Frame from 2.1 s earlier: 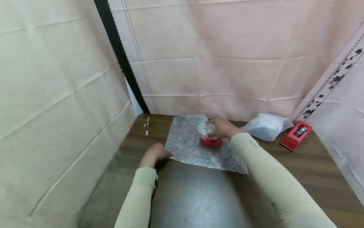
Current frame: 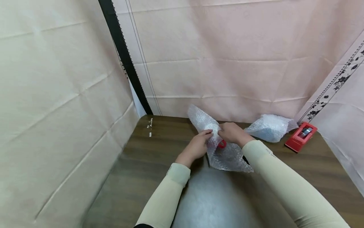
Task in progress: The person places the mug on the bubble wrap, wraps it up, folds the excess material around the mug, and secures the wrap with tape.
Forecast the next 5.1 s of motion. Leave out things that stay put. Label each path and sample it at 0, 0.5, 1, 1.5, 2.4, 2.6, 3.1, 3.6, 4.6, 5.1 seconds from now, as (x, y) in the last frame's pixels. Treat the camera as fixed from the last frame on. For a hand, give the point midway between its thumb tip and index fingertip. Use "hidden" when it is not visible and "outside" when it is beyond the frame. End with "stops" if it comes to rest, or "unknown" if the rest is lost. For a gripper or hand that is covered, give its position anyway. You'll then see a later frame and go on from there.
left hand: (207, 138) (201, 129) (191, 131) (188, 132) (201, 130) (204, 128) (205, 129) (206, 129) (209, 138) (209, 138)
right hand: (218, 132) (212, 137) (211, 137) (209, 133) (209, 134) (209, 131) (209, 131) (212, 132) unknown

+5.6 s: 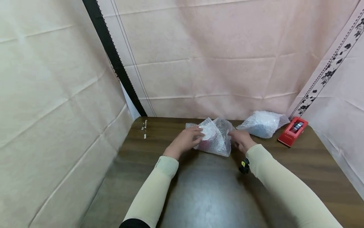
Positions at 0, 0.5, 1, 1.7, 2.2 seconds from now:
bubble wrap sheet: (214, 137) (210, 136) (208, 137) (207, 137) (203, 136)
right hand: (226, 132) (215, 124) (205, 128) (203, 128) (204, 138)

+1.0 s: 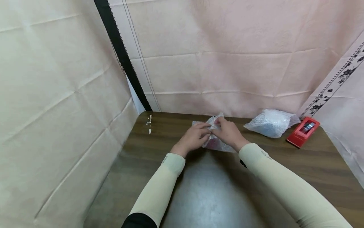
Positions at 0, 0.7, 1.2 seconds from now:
right hand: (212, 126) (210, 126) (210, 136)

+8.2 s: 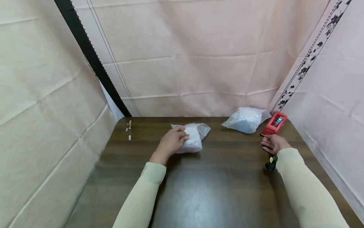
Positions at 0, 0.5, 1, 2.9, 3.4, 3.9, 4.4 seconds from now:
strip of clear tape: hidden hidden hidden (260, 135) (197, 123) (185, 126) (185, 125)

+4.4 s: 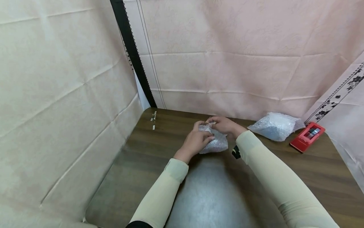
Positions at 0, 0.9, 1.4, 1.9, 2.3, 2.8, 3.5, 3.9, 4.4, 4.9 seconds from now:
strip of clear tape: (208, 124) (214, 123) (218, 123) (217, 121) (215, 117) (208, 121) (223, 129) (227, 136) (227, 140) (227, 141)
right hand: (207, 125) (208, 128) (217, 126) (219, 125) (219, 116) (210, 121) (220, 126) (226, 137) (225, 142) (226, 143)

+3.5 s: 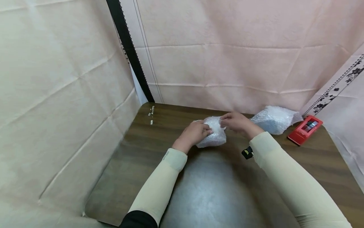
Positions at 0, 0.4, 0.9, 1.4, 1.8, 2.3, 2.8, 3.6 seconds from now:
strip of clear tape: (221, 124) (225, 131) (226, 135) (226, 136) (226, 138) (224, 139) hidden hidden
right hand: (219, 121) (224, 132) (224, 137) (225, 138) (224, 140) (222, 141) (221, 138) (222, 137)

